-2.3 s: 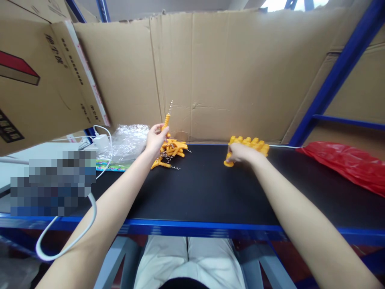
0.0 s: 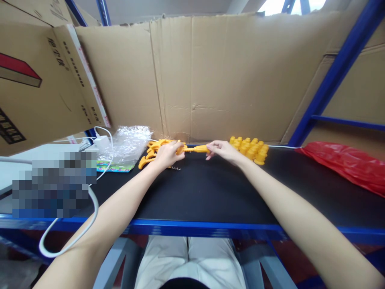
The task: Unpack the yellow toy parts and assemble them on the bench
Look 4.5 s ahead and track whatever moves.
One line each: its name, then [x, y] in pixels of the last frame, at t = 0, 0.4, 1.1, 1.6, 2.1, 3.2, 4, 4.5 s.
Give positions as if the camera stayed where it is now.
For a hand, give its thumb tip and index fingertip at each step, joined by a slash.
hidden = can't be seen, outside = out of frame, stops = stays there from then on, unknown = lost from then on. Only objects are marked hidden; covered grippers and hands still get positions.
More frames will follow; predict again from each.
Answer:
yellow T-handle corkscrew: [185, 149] [184, 148] [184, 148] [184, 148] [184, 148] [185, 149] [215, 146] [218, 145]
yellow plastic corkscrew sleeve: [202, 149] [202, 147] [201, 148] [201, 149] [202, 148] [201, 149] [223, 148] [225, 150]
left hand: [183, 153]/[184, 147] [183, 152]/[183, 146] [182, 152]/[183, 146] [182, 152]/[183, 146] [183, 153]/[184, 146] [183, 153]/[184, 146] [178, 149]/[179, 139] [172, 152]/[175, 147]
right hand: [205, 146]/[207, 150] [205, 151]/[206, 146] [204, 146]/[206, 151] [204, 150]/[205, 149] [206, 141]/[206, 154] [206, 148]/[203, 147] [227, 146]/[223, 146] [226, 148]/[223, 149]

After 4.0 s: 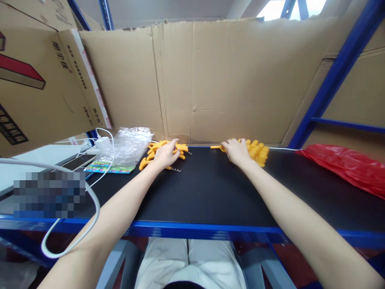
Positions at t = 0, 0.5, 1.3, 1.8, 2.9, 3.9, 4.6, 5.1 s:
yellow T-handle corkscrew: hidden hidden [165, 144] [168, 143] [186, 153] stops
yellow plastic corkscrew sleeve: hidden hidden hidden [213, 162] [216, 154] [209, 152] [203, 152] [201, 151]
left hand: [178, 150]/[179, 141] [172, 154]/[176, 149] [167, 141]/[169, 141] [171, 136]/[171, 136] [185, 156]/[185, 157] [185, 154]/[181, 151] [186, 156]/[186, 149] [182, 155]/[183, 148]

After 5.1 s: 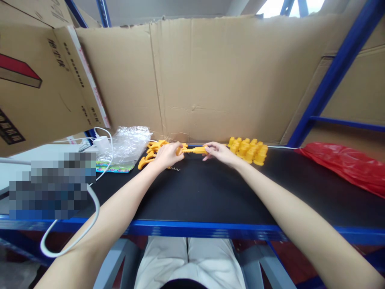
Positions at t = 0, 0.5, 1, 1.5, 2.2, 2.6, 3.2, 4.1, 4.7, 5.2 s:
yellow T-handle corkscrew: [185, 150] [184, 149] [185, 150] [184, 149] [184, 149] [184, 150] [184, 150] [185, 149] [186, 149] [209, 135]
yellow plastic corkscrew sleeve: [200, 150] [201, 149] [201, 150] [200, 148] [201, 149] [201, 150] [201, 150] [200, 149] [201, 148] [222, 136]
left hand: [182, 154]/[182, 147] [182, 153]/[182, 146] [182, 153]/[182, 147] [182, 153]/[182, 147] [182, 153]/[182, 146] [183, 153]/[183, 147] [183, 153]/[183, 147] [183, 152]/[182, 146] [184, 150]/[182, 138] [180, 147]/[179, 137]
right hand: [204, 148]/[202, 147] [205, 148]/[207, 148] [206, 146]/[204, 149] [206, 151]/[203, 147] [205, 148]/[203, 150] [205, 145]/[206, 153] [205, 142]/[204, 154] [205, 150]/[203, 146] [207, 148]/[205, 145] [223, 139]/[223, 134]

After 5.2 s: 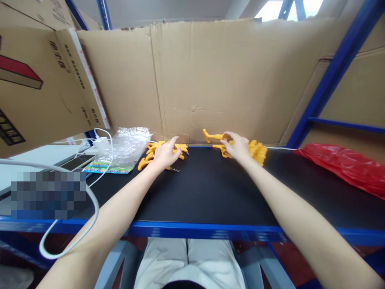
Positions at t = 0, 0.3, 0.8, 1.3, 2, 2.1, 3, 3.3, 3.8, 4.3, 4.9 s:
yellow T-handle corkscrew: [208, 136] [211, 145] stops
yellow plastic corkscrew sleeve: [221, 137] [218, 148] [217, 153] [217, 153] [217, 153] [217, 153] hidden hidden hidden hidden hidden
yellow T-handle corkscrew: hidden hidden hidden hidden [170, 149] [170, 148] [173, 139] [172, 140] [174, 140] [185, 157] [184, 150]
yellow plastic corkscrew sleeve: hidden hidden hidden hidden [229, 158] [225, 159] [209, 158] [209, 158] [209, 158] [209, 158] [210, 152]
left hand: [179, 148]/[179, 138] [179, 149]/[179, 139] [176, 151]/[178, 144] [170, 153]/[173, 148] [172, 150]/[171, 151] [172, 150]/[172, 150] [173, 146]/[176, 143] [173, 141]/[177, 139] [177, 138]/[176, 139] [183, 162]/[181, 163] [181, 153]/[183, 151]
right hand: [222, 140]/[223, 135] [220, 149]/[216, 147] [226, 147]/[221, 142] [237, 147]/[234, 145] [226, 151]/[231, 153] [222, 152]/[226, 155] [212, 156]/[210, 153] [212, 156]/[210, 153] [212, 156]/[210, 149] [212, 157]/[211, 151] [209, 158]/[211, 154]

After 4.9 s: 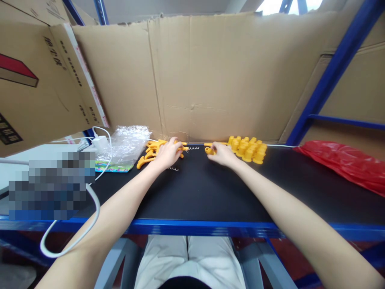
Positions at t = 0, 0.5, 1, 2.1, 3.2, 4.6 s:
yellow plastic corkscrew sleeve: [209, 150] [205, 149] [202, 151] [202, 149] stops
right hand: [209, 156]/[211, 152] [206, 153]/[203, 148] [202, 154]/[197, 147] [203, 153]/[204, 148] [207, 143]/[204, 151] [205, 147]/[205, 146]

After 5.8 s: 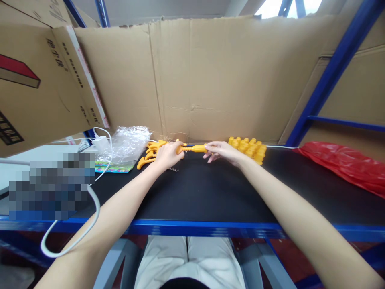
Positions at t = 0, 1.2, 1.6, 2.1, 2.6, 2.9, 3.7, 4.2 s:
yellow T-handle corkscrew: [185, 149] [211, 141] [214, 142] stops
yellow plastic corkscrew sleeve: [200, 149] [222, 145] [214, 151] stops
left hand: [182, 152]/[183, 145] [180, 151]/[180, 139] [181, 151]/[181, 141] [181, 152]/[181, 142] [180, 151]/[181, 143] [180, 152]/[181, 143] [172, 151]/[175, 145] [173, 154]/[174, 146]
right hand: [204, 146]/[203, 149] [221, 147]/[221, 142] [220, 153]/[220, 149] [217, 153]/[216, 152] [215, 154]/[217, 147] [213, 151]/[218, 146] [238, 146]/[234, 141] [224, 152]/[223, 150]

